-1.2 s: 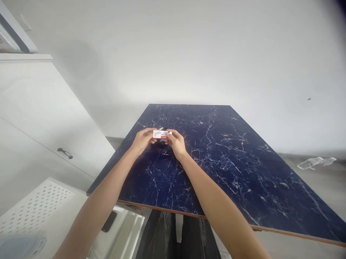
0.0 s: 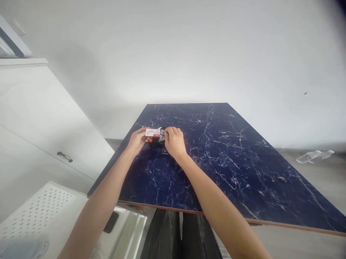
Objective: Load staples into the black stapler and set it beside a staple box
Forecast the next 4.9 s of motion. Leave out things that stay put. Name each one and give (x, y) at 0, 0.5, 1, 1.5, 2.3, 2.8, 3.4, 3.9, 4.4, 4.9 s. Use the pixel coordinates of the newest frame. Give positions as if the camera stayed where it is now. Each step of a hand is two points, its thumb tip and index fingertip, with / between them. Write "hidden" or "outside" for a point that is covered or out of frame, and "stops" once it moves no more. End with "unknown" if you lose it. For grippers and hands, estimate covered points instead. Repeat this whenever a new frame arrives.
black stapler with orange button: (156, 140) (156, 140) (156, 140) (156, 140) (156, 140) (156, 140) (159, 137) (160, 140) (170, 155) (173, 150)
red and white staple box: (153, 132) (153, 132) (153, 133) (153, 133) (160, 135) (145, 129) hidden hidden hidden (168, 140)
red and white staple box: hidden hidden hidden hidden hidden (144, 138) (150, 136) (154, 135) (165, 148) (164, 145)
left hand: (149, 132)/(150, 129) (150, 133)/(151, 129) (150, 132)/(150, 129) (150, 132)/(150, 129) (155, 134)/(157, 129) (144, 130)/(144, 128) (157, 143)/(157, 135) (154, 128)/(157, 127) (169, 138)/(173, 136) (167, 158)/(171, 152)
right hand: (167, 132)/(164, 133) (167, 132)/(163, 133) (163, 137)/(160, 135) (173, 126)/(172, 127) (168, 130)/(165, 138) (174, 129)/(171, 131) (173, 136)/(171, 133) (174, 138)/(171, 135) (190, 133)/(184, 135) (185, 142)/(182, 141)

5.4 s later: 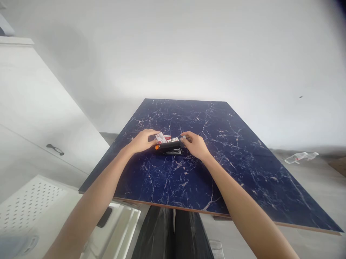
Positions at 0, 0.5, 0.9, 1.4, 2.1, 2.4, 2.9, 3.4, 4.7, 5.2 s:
left hand: (158, 139)/(162, 132) (158, 140)/(159, 135) (158, 145)/(160, 146) (158, 146)/(158, 147) (158, 142)/(159, 140) (156, 136)/(158, 134) (159, 135)/(162, 129) (163, 134)/(163, 132) (161, 131)/(162, 128) (157, 133)/(158, 134)
right hand: (183, 138)/(181, 136) (186, 140)/(184, 140) (179, 151)/(179, 147) (187, 148)/(186, 148) (188, 150)/(183, 150) (189, 142)/(187, 140) (186, 130)/(187, 133) (183, 131)/(184, 133) (184, 131)/(182, 137) (195, 138)/(191, 134)

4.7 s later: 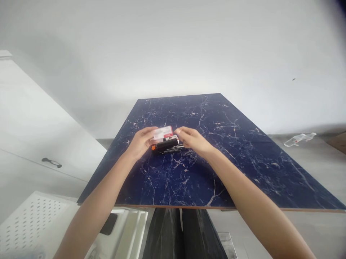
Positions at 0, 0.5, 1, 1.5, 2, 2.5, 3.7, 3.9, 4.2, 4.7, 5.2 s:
black stapler with orange button: (166, 145) (166, 145) (166, 146) (166, 144) (167, 145) (166, 146) (181, 145) stops
red and white staple box: (163, 133) (162, 134) (162, 134) (162, 134) (162, 134) (162, 134) (162, 134) (162, 134) (163, 134) (167, 141) (172, 148)
red and white staple box: (157, 141) (157, 141) (157, 141) (157, 141) (157, 141) hidden (166, 146) (171, 146) (175, 153) stops
left hand: (155, 131)/(156, 128) (152, 134)/(154, 134) (157, 135)/(158, 140) (157, 135)/(158, 141) (158, 136)/(159, 141) (158, 153)/(163, 140) (171, 155)/(174, 140) (174, 158)/(177, 140) (165, 141)/(169, 130) (166, 148)/(165, 142) (176, 160)/(176, 143)
right hand: (178, 128)/(178, 134) (192, 134)/(187, 131) (183, 146)/(179, 145) (183, 146)/(179, 147) (183, 147)/(180, 146) (186, 145)/(188, 140) (191, 141)/(187, 138) (190, 141)/(186, 137) (188, 139)/(183, 130) (188, 140)/(182, 134) (189, 141)/(182, 137)

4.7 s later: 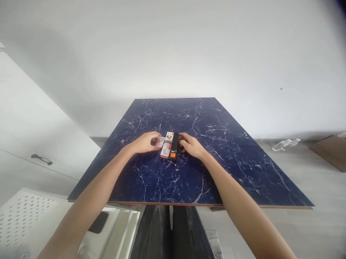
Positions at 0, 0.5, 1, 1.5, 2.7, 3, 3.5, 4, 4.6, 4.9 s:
black stapler with orange button: (174, 146) (175, 146) (176, 145) (175, 147) (241, 124) (237, 128) stops
red and white staple box: (161, 142) (165, 148) (168, 148) (165, 152) (229, 130) stops
red and white staple box: (165, 150) (165, 150) (165, 150) (165, 159) (231, 134) (228, 137) stops
small white box with dark print: (169, 137) (169, 137) (169, 137) (168, 141) (226, 124) (221, 124) stops
left hand: (159, 148)/(159, 142) (168, 159)/(169, 144) (165, 137)/(170, 131) (162, 161)/(165, 135) (190, 133)/(190, 127) (183, 134)/(183, 137) (179, 137)/(180, 137) (182, 137)/(181, 136) stops
right hand: (181, 141)/(176, 136) (181, 143)/(176, 138) (183, 143)/(176, 138) (185, 142)/(182, 141) (240, 127)/(250, 117) (198, 148)/(194, 150) (185, 137)/(180, 136) stops

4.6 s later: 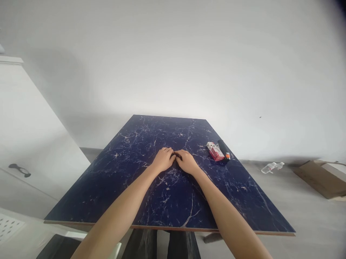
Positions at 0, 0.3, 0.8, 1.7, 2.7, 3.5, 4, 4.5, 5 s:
black stapler with orange button: (224, 151) (224, 151) (222, 148) (140, 145) (143, 145) stops
red and white staple box: (217, 153) (217, 153) (217, 153) (139, 142) (140, 142) (136, 135) (140, 142) (143, 140) (143, 140)
small white box with dark print: (210, 146) (210, 146) (210, 146) (142, 138) stops
left hand: (174, 156)/(174, 154) (174, 155)/(173, 153) (150, 147)/(152, 145) (135, 142)/(137, 140) (136, 144)/(136, 143) (130, 140)/(132, 136) (133, 141)/(137, 141) (139, 141)/(140, 138) (139, 142)/(141, 136)
right hand: (178, 158)/(173, 154) (177, 158)/(172, 153) (223, 151)/(221, 153) (144, 142)/(147, 144) (154, 139)/(152, 138) (162, 135)/(162, 135) (159, 135)/(159, 136) (152, 137)/(152, 136) (155, 135)/(155, 135)

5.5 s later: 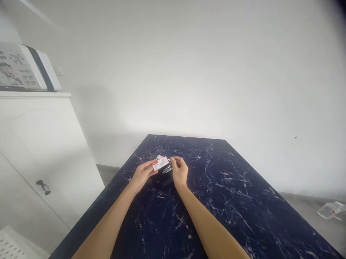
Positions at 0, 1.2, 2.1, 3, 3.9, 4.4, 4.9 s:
red and white staple box: (160, 164) (159, 163) (158, 160) (157, 164) (157, 165) (158, 167) (141, 162)
small white box with dark print: (160, 158) (160, 158) (160, 158) (160, 158) (159, 160) (165, 165) (172, 161)
left hand: (155, 165)/(157, 161) (156, 164)/(157, 161) (154, 163)/(155, 157) (153, 167)/(154, 165) (161, 179)/(155, 160) (156, 171)/(157, 166) (142, 163)/(142, 161)
right hand: (173, 159)/(172, 160) (166, 156)/(163, 156) (164, 156)/(162, 156) (176, 164)/(174, 161) (164, 154)/(159, 154) (171, 164)/(167, 164) (175, 159)/(174, 157)

